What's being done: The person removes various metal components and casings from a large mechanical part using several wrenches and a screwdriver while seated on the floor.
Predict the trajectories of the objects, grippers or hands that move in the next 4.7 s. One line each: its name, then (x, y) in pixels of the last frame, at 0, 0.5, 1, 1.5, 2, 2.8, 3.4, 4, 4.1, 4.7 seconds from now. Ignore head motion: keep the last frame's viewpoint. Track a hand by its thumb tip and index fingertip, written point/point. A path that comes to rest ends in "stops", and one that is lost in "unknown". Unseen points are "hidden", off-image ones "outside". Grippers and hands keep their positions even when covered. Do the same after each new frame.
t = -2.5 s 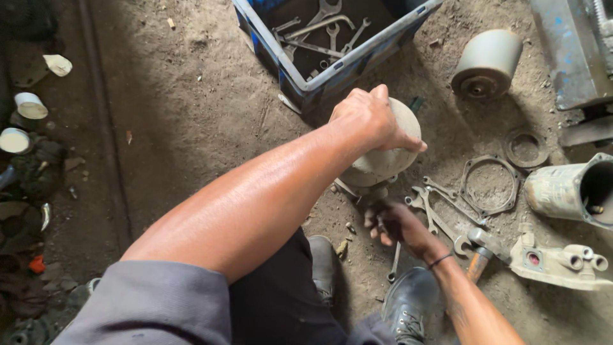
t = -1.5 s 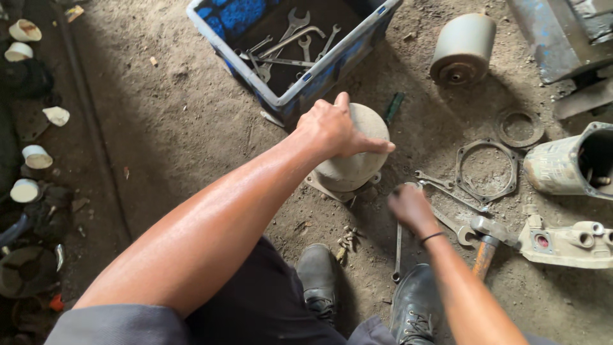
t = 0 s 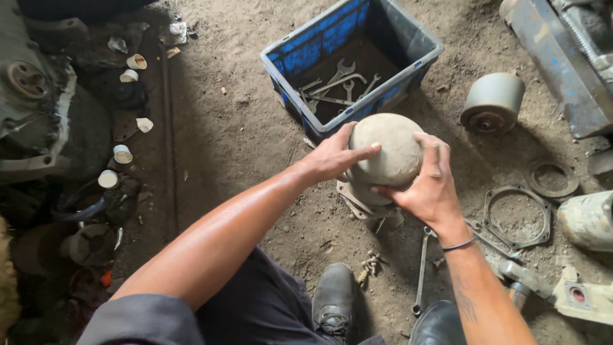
beige domed metal casing: (385, 153) (368, 162) (361, 168) (454, 103) (458, 156) (458, 174) stops
beige flanged valve base: (366, 204) (366, 204) (358, 216) (368, 206) (365, 210) (365, 217) (371, 215) (367, 213) (364, 214) (360, 214)
small coil spring: hidden hidden hidden (368, 152) (368, 152) (374, 162) (393, 258) (375, 264) stops
left hand: (380, 149)/(357, 124) (353, 150)/(349, 135) (321, 184)/(350, 181) (342, 175)/(333, 188) (334, 183)/(337, 182) (335, 188)/(336, 188) (340, 186)/(340, 185) (336, 186)/(338, 182) (335, 186)/(336, 183) (330, 187)/(331, 185)
right hand: (371, 191)/(416, 129) (344, 192)/(367, 124) (340, 187)/(366, 116) (459, 110)/(523, 26) (446, 150)/(506, 116) (364, 176)/(364, 140) (394, 265)/(395, 239) (380, 179)/(414, 131) (358, 184)/(390, 128) (353, 179)/(379, 128)

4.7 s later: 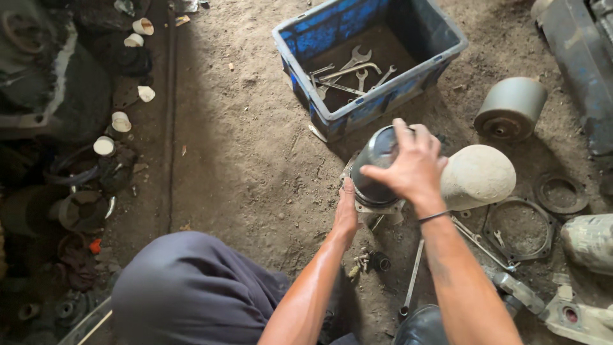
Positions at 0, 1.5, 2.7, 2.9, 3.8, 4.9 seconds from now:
beige domed metal casing: (476, 177) (476, 177) (476, 177) (476, 177) (459, 193) (469, 176)
black cylindrical filter cartridge: (379, 166) (308, 151) stops
beige flanged valve base: (374, 210) (353, 175) (360, 174) (363, 176) (373, 180) (373, 180)
flat grey mesh ring: hidden (316, 173) (330, 176) (328, 181) (356, 151) (363, 131)
left hand: (344, 181)/(344, 181) (341, 194)/(353, 196) (317, 188)/(325, 195) (316, 187)/(324, 196) (344, 165)/(351, 173) (352, 149)/(361, 158)
right hand: (369, 175)/(400, 125) (367, 188)/(377, 167) (370, 189)/(380, 170) (367, 190)/(378, 171) (437, 197)/(481, 165) (432, 191)/(443, 199)

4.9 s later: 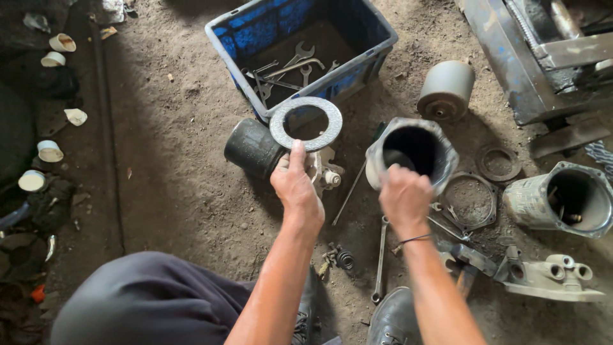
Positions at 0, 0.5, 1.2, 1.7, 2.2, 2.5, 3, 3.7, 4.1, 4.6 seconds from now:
beige flanged valve base: (323, 171) (323, 171) (323, 171) (323, 171) (323, 171) (314, 175) (303, 171) (298, 166) (291, 169) (330, 169)
flat grey mesh ring: (306, 124) (314, 128) (315, 127) (352, 125) (404, 163) stops
handful of bolts: (329, 257) (329, 257) (329, 257) (329, 257) (329, 257) (329, 257) (329, 257) (329, 257) (329, 257) (343, 255)
left hand: (296, 143)/(306, 151) (303, 146)/(314, 153) (307, 144)/(315, 155) (342, 145)/(347, 149) (387, 165)/(373, 172) (352, 148)/(342, 148) (341, 137)/(339, 137) (338, 129)/(339, 132) (331, 129)/(331, 131) (332, 132)/(335, 134)
right hand: (381, 175)/(391, 182) (381, 187)/(387, 187) (388, 179)/(394, 182) (383, 190)/(399, 167) (450, 165)/(467, 154) (414, 182)/(419, 177) (367, 225)/(371, 214) (356, 261)/(346, 225) (403, 164)/(419, 142) (356, 260)/(339, 243)

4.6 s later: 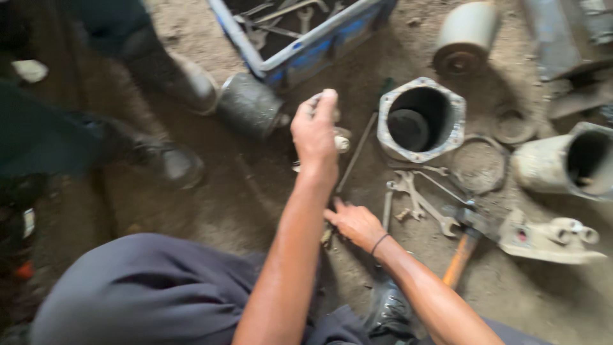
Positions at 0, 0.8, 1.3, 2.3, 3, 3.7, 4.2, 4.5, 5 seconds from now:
beige flanged valve base: (330, 140) (306, 140) (307, 140) (304, 140) (304, 141) (299, 139) (311, 142) (318, 144) (311, 141)
handful of bolts: (331, 226) (338, 219) (332, 222) (330, 231) (329, 237) (414, 135) hidden hidden hidden
left hand: (330, 91)/(331, 93) (331, 92)/(333, 95) (333, 94)/(334, 98) (334, 94)/(335, 99) (334, 96)/(336, 101) (331, 97)/(334, 103) (337, 100)/(339, 107) stops
right hand: (343, 230)/(325, 212) (342, 226)/(337, 208) (339, 229)/(331, 213) (338, 242)/(334, 220) (333, 243)/(320, 218) (408, 143)/(413, 125) (404, 193)/(418, 191) (406, 198)/(427, 186) (389, 213)/(392, 208)

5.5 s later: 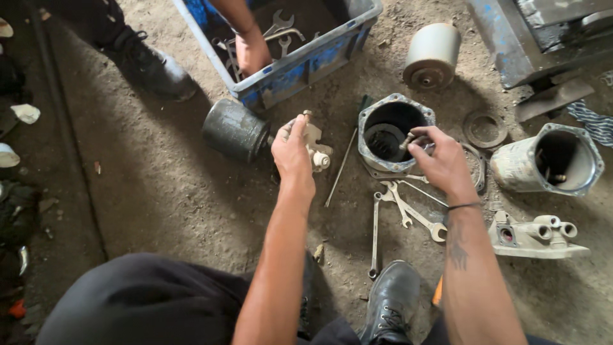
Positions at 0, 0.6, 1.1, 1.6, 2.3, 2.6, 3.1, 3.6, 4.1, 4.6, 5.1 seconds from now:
black cylindrical filter cartridge: (235, 130) (235, 130) (225, 118) (223, 123) (228, 129) stops
beige flanged valve base: (308, 149) (297, 150) (290, 148) (302, 166) (317, 177) (317, 177) (317, 181) (318, 174) (314, 173) stops
long offset ring wrench: (424, 194) (424, 194) (424, 194) (424, 194) (424, 194) (424, 194) (393, 193) (342, 201) (305, 196) (345, 180) (342, 193)
left hand: (300, 118)/(305, 120) (260, 129)/(262, 130) (246, 127)/(249, 129) (255, 122)/(258, 123) (297, 122)/(294, 122) (297, 124)/(293, 124) (332, 134)/(317, 125) (331, 132)/(325, 138) (330, 131)/(325, 139) (332, 141)/(325, 142) (331, 135)/(324, 140)
right hand: (409, 145)/(412, 130) (336, 152)/(338, 140) (309, 164)/(315, 148) (326, 181)/(330, 162) (389, 210)/(395, 215) (415, 199)/(424, 192) (393, 207)/(396, 198) (359, 211)/(350, 221) (345, 202)/(336, 211) (365, 198)/(368, 203) (366, 180)/(361, 193)

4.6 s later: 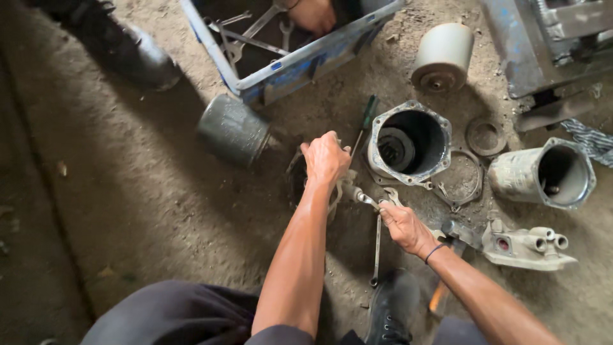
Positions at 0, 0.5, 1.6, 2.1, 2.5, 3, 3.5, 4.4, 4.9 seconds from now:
beige flanged valve base: (327, 182) (326, 182) (321, 181) (319, 180) (318, 182) (319, 180) (319, 178) (307, 180) (320, 188)
long offset ring wrench: (388, 213) (385, 227) (364, 207) (341, 225) (368, 198) (338, 219) (341, 220) (346, 231) (336, 167)
left hand: (348, 146)/(339, 146) (347, 140)/(338, 145) (350, 142)/(340, 144) (350, 138)/(341, 142) (350, 143)/(342, 145) (351, 138)/(343, 144) (351, 140)/(341, 145) (310, 140)/(304, 153) (330, 144)/(323, 153)
right hand: (382, 213)/(382, 216) (382, 192)/(376, 205) (370, 195)/(367, 205) (365, 194)/(356, 205) (374, 191)/(372, 203) (368, 193)/(358, 205) (365, 193)/(353, 204) (361, 249)/(368, 249) (338, 144)/(338, 128)

